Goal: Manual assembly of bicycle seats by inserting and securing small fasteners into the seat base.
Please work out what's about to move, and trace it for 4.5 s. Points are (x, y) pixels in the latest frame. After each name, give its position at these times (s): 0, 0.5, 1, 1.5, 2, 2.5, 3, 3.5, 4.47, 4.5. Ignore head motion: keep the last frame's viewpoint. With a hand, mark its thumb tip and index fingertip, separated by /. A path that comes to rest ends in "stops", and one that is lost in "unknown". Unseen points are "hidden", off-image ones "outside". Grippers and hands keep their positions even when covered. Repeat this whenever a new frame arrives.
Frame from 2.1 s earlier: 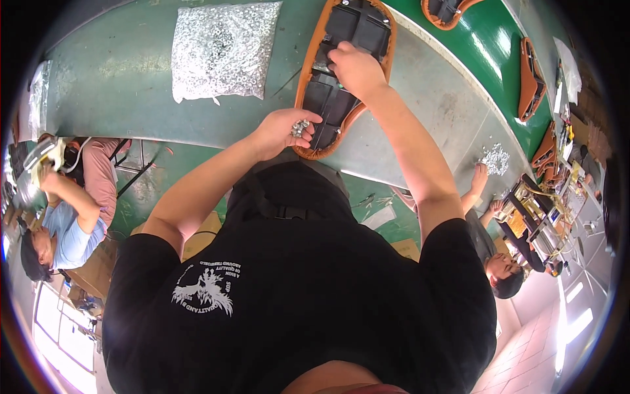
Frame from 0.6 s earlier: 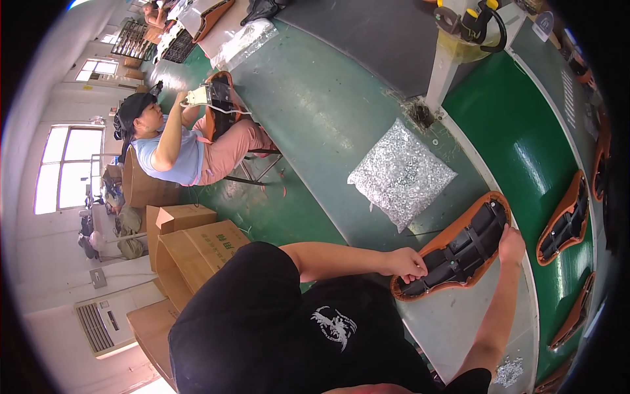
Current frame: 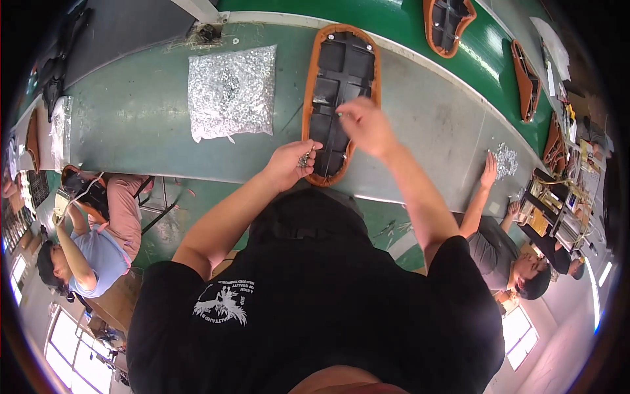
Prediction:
brown seat with black base: (341, 100) (341, 100) (336, 114) (338, 115) stops
handful of small silver fasteners: (304, 161) (311, 187) (304, 191) (299, 187) (299, 183) (299, 181) (298, 179) (288, 187) stops
left hand: (311, 144)/(318, 147) (321, 172)/(328, 177) (309, 180)/(317, 180) (307, 174)/(313, 173) (307, 172)/(313, 170) unknown
right hand: (346, 119)/(342, 113) (343, 173)/(345, 169) (347, 162)/(346, 159) (345, 159)/(348, 158) (338, 150)/(352, 158) (357, 170)/(355, 168) (312, 170)/(311, 164) (311, 161)/(312, 158) stops

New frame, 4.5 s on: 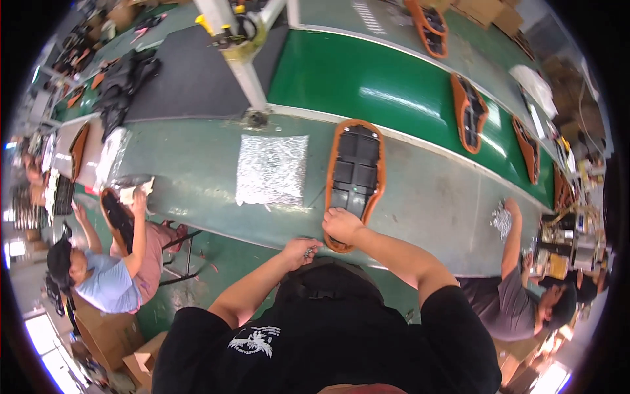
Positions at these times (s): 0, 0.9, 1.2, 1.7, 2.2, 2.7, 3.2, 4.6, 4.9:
brown seat with black base: (354, 179) (355, 183) (348, 182) (344, 179) (349, 179) (357, 140) (372, 77) hidden hidden
handful of small silver fasteners: (310, 253) (294, 261) (281, 255) (259, 244) (266, 249) (258, 261) (254, 247) (205, 371) (187, 378)
left hand: (314, 241)/(320, 245) (297, 248)/(303, 251) (295, 239)/(298, 243) (265, 233)/(268, 236) (269, 247)/(271, 243) (259, 250)/(264, 251) (251, 229)/(258, 239) (196, 369)/(195, 366) (181, 376)/(181, 374)
right hand: (330, 229)/(330, 226) (331, 221)/(332, 219) (324, 219)/(335, 220) (341, 238)/(343, 234) (367, 211)/(370, 210) (380, 143)/(375, 142) (326, 170)/(327, 169) (193, 381)/(193, 381) (173, 383)/(172, 383)

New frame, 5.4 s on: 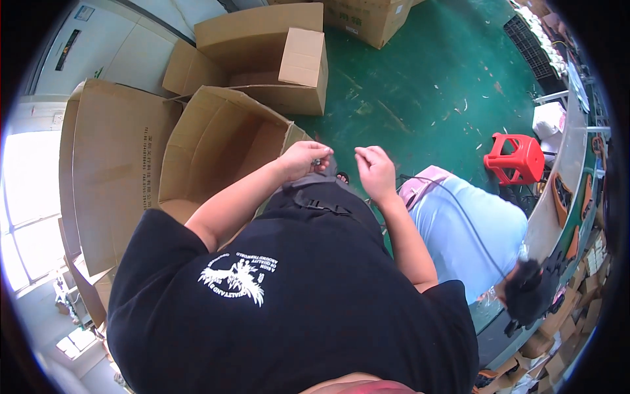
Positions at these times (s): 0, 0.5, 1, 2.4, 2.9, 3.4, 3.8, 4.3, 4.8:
handful of small silver fasteners: (318, 163) (391, 59) (484, 67) (566, 138) (569, 164) (568, 168) (567, 172) (569, 166) (571, 166)
left hand: (329, 150)/(331, 155) (405, 56)/(403, 62) (495, 74)/(490, 75) (568, 146)/(566, 144) (569, 172)/(568, 169) (566, 177)/(567, 173) (567, 179)/(565, 175) (569, 171)/(567, 172) (571, 173)/(569, 173)
right hand: (358, 157)/(358, 151) (437, 78)/(437, 78) (501, 112)/(501, 114) (553, 194)/(551, 195) (553, 192)/(551, 194) (571, 174)/(570, 177) (565, 180)/(564, 181) (556, 178)/(554, 179) (559, 177)/(555, 178)

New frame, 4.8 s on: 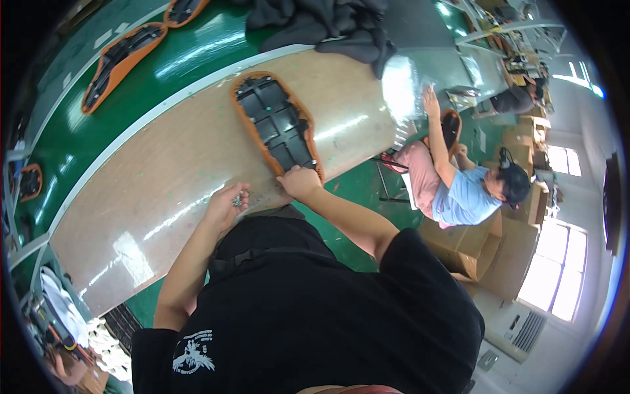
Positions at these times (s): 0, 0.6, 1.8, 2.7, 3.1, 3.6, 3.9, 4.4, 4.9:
handful of small silver fasteners: (237, 201) (242, 198) (243, 195) (251, 167) (234, 150) (227, 144) (226, 143) (227, 144) (231, 136)
left hand: (240, 185)/(246, 187) (244, 182)/(252, 182) (248, 182)/(254, 180) (254, 148)/(259, 154) (236, 136)/(244, 134) (228, 126)/(236, 128) (226, 129)/(235, 128) (229, 128)/(237, 129) (233, 120)/(238, 120)
right hand: (286, 184)/(290, 182) (299, 185)/(301, 180) (294, 178)/(294, 175) (260, 149)/(259, 146) (275, 75)/(273, 73) (279, 80)/(277, 80) (277, 80)/(274, 79) (268, 80)/(277, 78) (277, 89)/(273, 85)

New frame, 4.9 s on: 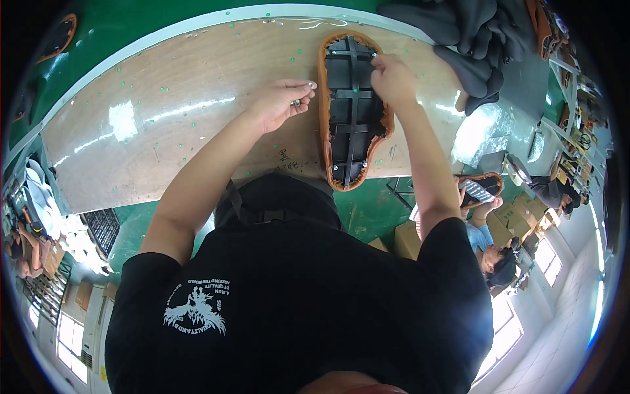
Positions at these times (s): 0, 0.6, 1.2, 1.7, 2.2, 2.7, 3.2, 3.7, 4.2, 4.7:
brown seat with black base: (354, 108) (354, 108) (352, 108) (350, 112) (353, 100) (434, 123) stops
brown seat with black base: hidden hidden hidden hidden outside outside outside outside outside (277, 94)
brown seat with black base: hidden hidden hidden hidden hidden hidden hidden hidden (385, 79) (352, 98)
left hand: (308, 87)/(314, 88) (315, 86)/(314, 96) (330, 115)/(311, 126) (329, 119)/(309, 128) (318, 96)/(294, 110) outside outside outside outside (317, 149)/(305, 150)
right hand: (375, 72)/(373, 63) (332, 72)/(329, 69) (339, 58)/(337, 53) (333, 58)/(337, 56) (379, 96)/(407, 87) (449, 128)/(453, 130) outside outside (377, 156)/(377, 152) (357, 164)/(356, 164)

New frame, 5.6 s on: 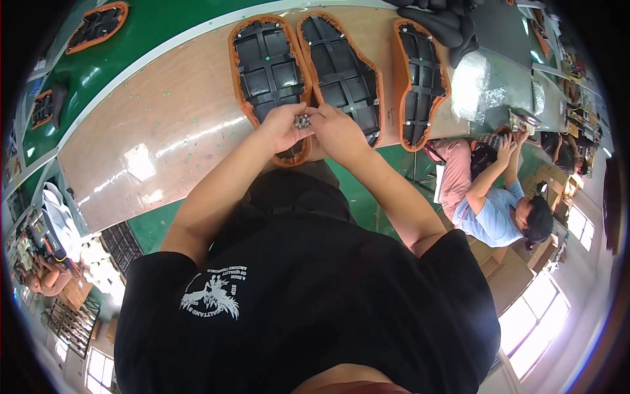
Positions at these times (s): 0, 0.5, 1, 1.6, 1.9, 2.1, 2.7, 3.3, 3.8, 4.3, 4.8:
handful of small silver fasteners: (301, 121) (302, 104) (291, 102) hidden hidden hidden (298, 95) (300, 78) (289, 91) (287, 101) (289, 108)
left hand: (303, 103)/(314, 108) (300, 94)/(308, 94) (297, 85)/(303, 89) (296, 90)/(302, 88) (295, 87)/(301, 85) (295, 87)/(301, 86) (302, 82)/(308, 81) (306, 59)/(307, 66) (294, 75)/(302, 76) (293, 85)/(301, 85) (295, 87)/(303, 94)
right hand: (317, 129)/(316, 123) (351, 39)/(353, 38) (345, 40)/(343, 38) (346, 45)/(345, 46) (342, 44)/(340, 44) (344, 43)/(342, 43) (343, 37)/(348, 37) (313, 62)/(312, 58) (314, 45)/(310, 42) (318, 49)/(314, 46) (316, 47)/(321, 47)

